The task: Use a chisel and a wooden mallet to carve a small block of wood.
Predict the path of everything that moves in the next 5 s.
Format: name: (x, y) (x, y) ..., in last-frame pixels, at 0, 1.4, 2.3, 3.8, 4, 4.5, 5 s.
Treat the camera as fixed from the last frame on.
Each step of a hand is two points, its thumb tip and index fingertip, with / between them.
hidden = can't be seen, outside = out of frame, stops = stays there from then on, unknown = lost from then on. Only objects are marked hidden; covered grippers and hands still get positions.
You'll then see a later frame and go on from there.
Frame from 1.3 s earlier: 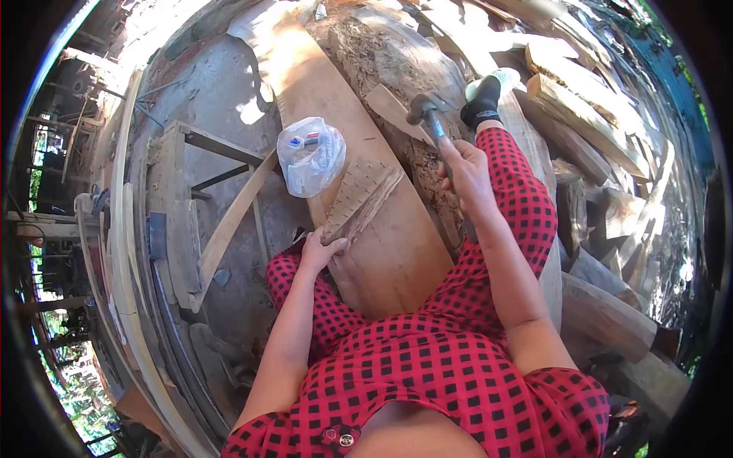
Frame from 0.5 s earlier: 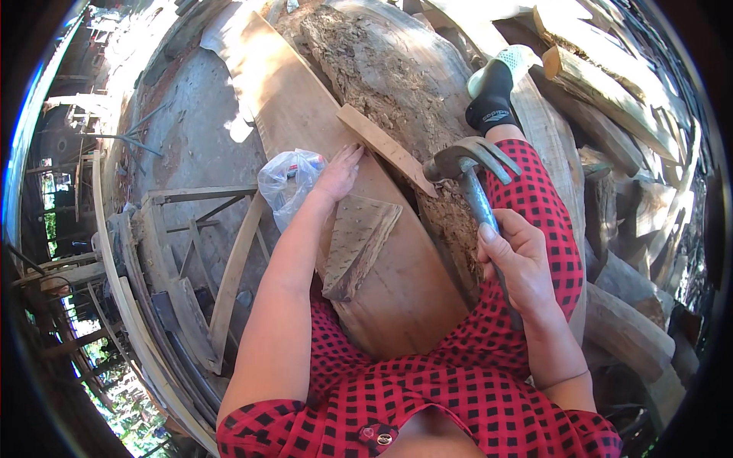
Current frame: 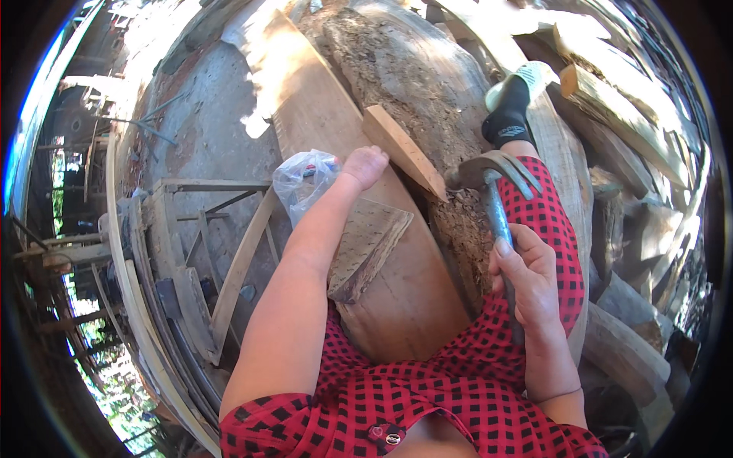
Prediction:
claw hammer with blue handle: (499, 218) (403, 241) (410, 232) (416, 233) (417, 234) (402, 261) (403, 263)
left hand: (377, 163)/(378, 162) (363, 275)/(339, 257) (365, 268)/(346, 250) stops
right hand: (499, 241)/(491, 239) (405, 245)/(415, 257) (413, 241)/(421, 254) (418, 240)/(424, 250) (417, 238)/(425, 252) (405, 266)/(415, 278) (403, 268)/(416, 279)

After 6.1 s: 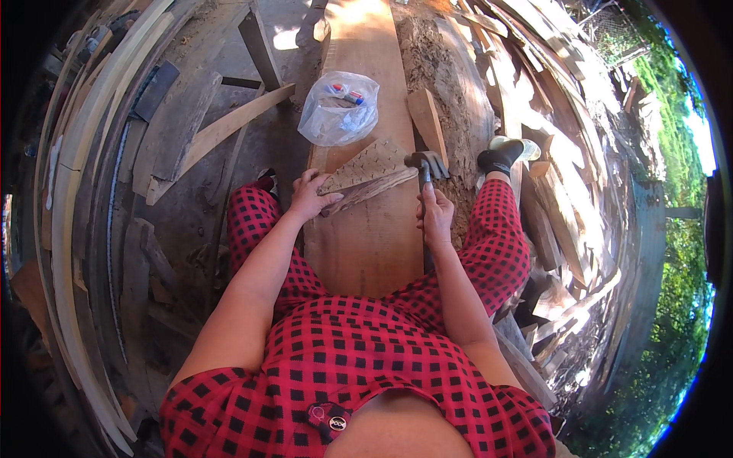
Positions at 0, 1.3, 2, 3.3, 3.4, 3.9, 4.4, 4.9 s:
claw hammer with blue handle: (426, 181) (427, 190) (520, 214) (470, 212) (472, 211) (429, 166) (384, 101) (477, 148)
triangular wood piece with nails: (371, 175) (369, 176) (375, 180) (408, 139) stops
left hand: (340, 198)/(329, 176) (339, 200)/(326, 179) (334, 203)/(316, 188) (327, 232)/(322, 204) (314, 233)/(309, 203) (254, 220)/(236, 197) (255, 218)/(239, 199) (257, 212)/(242, 192)
right hand: (427, 184)/(416, 198) (414, 184)/(408, 199) (460, 191)/(455, 204) (440, 185)/(436, 196) (439, 185)/(435, 195) (408, 156)/(409, 163) (376, 108)/(377, 112) (450, 154)/(456, 152)

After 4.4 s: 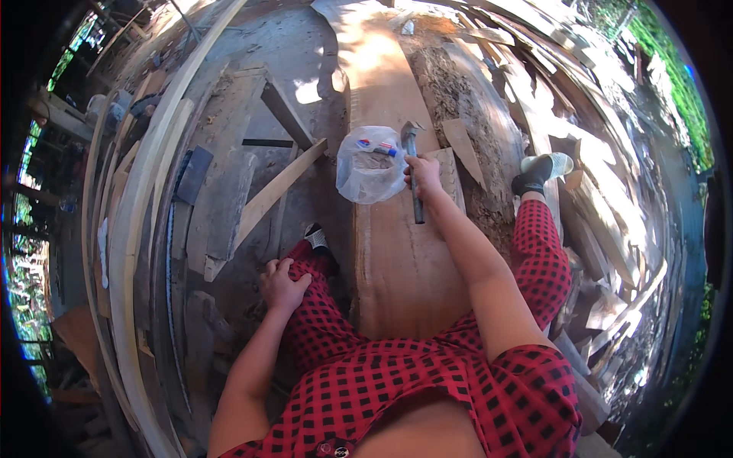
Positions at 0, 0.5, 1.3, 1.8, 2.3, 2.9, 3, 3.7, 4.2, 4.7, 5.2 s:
claw hammer with blue handle: (412, 160) (513, 191) (500, 220) (478, 236) stops
flat wooden paddle mallet: (463, 149) (463, 149) (463, 149) (462, 141) (491, 106) (461, 261) (465, 263) (465, 223) (473, 220) (487, 222) (495, 232)
small carved wood block: hidden hidden hidden hidden hidden (97, 325) (97, 325) (103, 280) (103, 280) (54, 294) (370, 242)
right hand: (407, 156)/(408, 160) (485, 189)/(491, 185) (475, 185)/(480, 180) (467, 175)/(470, 175) (502, 149)/(501, 147) (452, 217)/(451, 212) (458, 220)/(458, 214) (459, 238)/(468, 233) (464, 234)/(472, 232) (474, 236)/(483, 233) (476, 245)/(482, 244)

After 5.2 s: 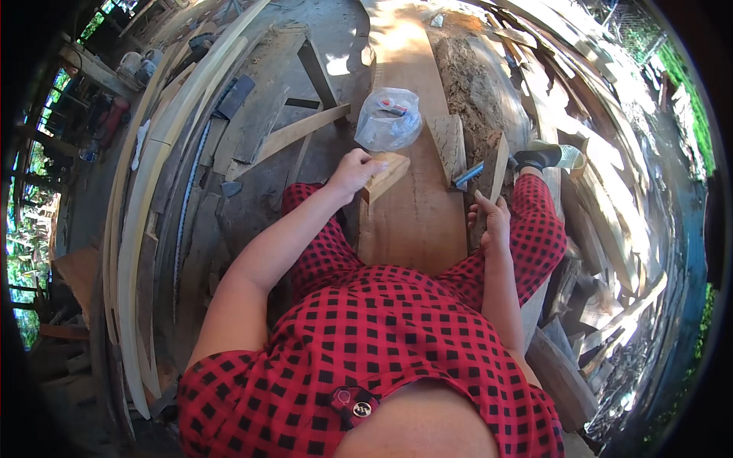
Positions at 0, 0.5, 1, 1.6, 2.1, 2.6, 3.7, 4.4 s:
flat wooden paddle mallet: (494, 174) (487, 175) (493, 176) (486, 172) (489, 176) (489, 162) (484, 168) (387, 155)
small carved wood block: (386, 174) (422, 196) stops
chisel with wooden handle: hidden hidden hidden (221, 42) (156, 24) (308, 86) (377, 178) (396, 184)
left hand: (385, 164)/(376, 164) (411, 217)/(414, 201) (215, 45)/(212, 40) (218, 49)/(215, 43) (141, 6)/(138, 6) (263, 40)/(276, 41) (361, 149)/(359, 154) (399, 168)/(394, 171)
right hand: (478, 194)/(485, 197) (479, 193)/(483, 196) (481, 193)/(487, 196) (477, 194)/(482, 196) (477, 198)/(483, 202) (482, 191)/(481, 193) (468, 208)/(473, 203) (447, 169)/(440, 138)

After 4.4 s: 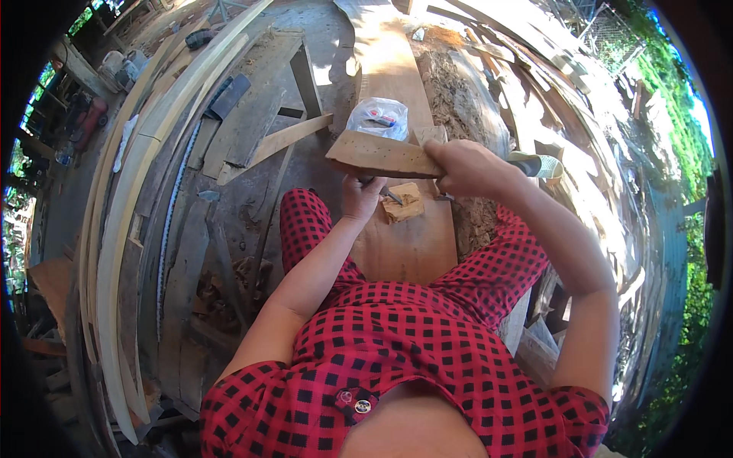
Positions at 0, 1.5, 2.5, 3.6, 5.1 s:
flat wooden paddle mallet: (384, 157) (331, 131) (358, 138) (425, 202) (327, 142)
chisel with wooden handle: (383, 189) (379, 186) (378, 187) (363, 190) (377, 190)
left hand: (385, 173)/(380, 176) (377, 169)/(375, 170) (375, 169)/(372, 171) (350, 175)/(345, 174) (375, 176)/(370, 177)
right hand: (441, 170)/(433, 141) (417, 157)/(400, 128) (423, 150)/(403, 124) (424, 236)/(434, 231) (414, 171)/(399, 142)

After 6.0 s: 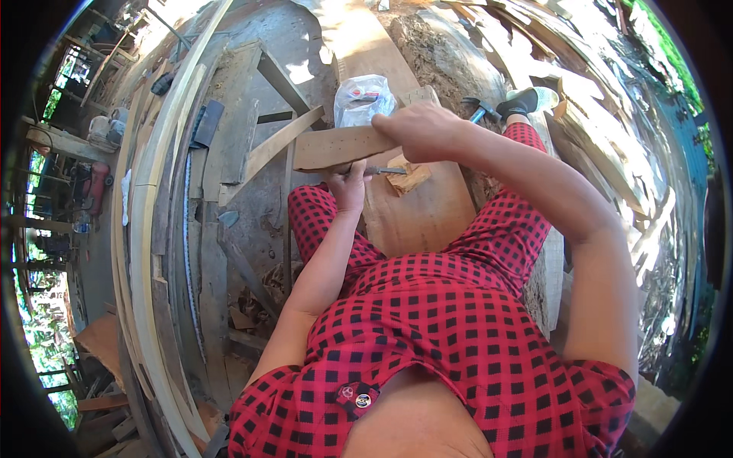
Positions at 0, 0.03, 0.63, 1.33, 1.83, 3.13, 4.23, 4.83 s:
flat wooden paddle mallet: (341, 147) (341, 144) (281, 146) (427, 162) (431, 165) (354, 142) (390, 131) (431, 163)
chisel with wooden handle: (370, 171) (371, 171) (364, 172) (355, 178) (366, 172) (385, 167) (360, 176) (383, 162)
left hand: (362, 159)/(356, 157) (361, 160)/(355, 157) (358, 161)/(352, 158) (340, 168)/(338, 168) (359, 161)/(353, 161) (379, 149)/(374, 153) (349, 165)/(344, 166) (380, 155)/(374, 148)
right hand: (401, 146)/(374, 128) (399, 141)/(373, 124) (380, 147)/(358, 123) (441, 197)/(447, 188) (440, 198)/(448, 191) (431, 154)/(416, 128) (439, 167)/(442, 148) (439, 198)/(446, 194)

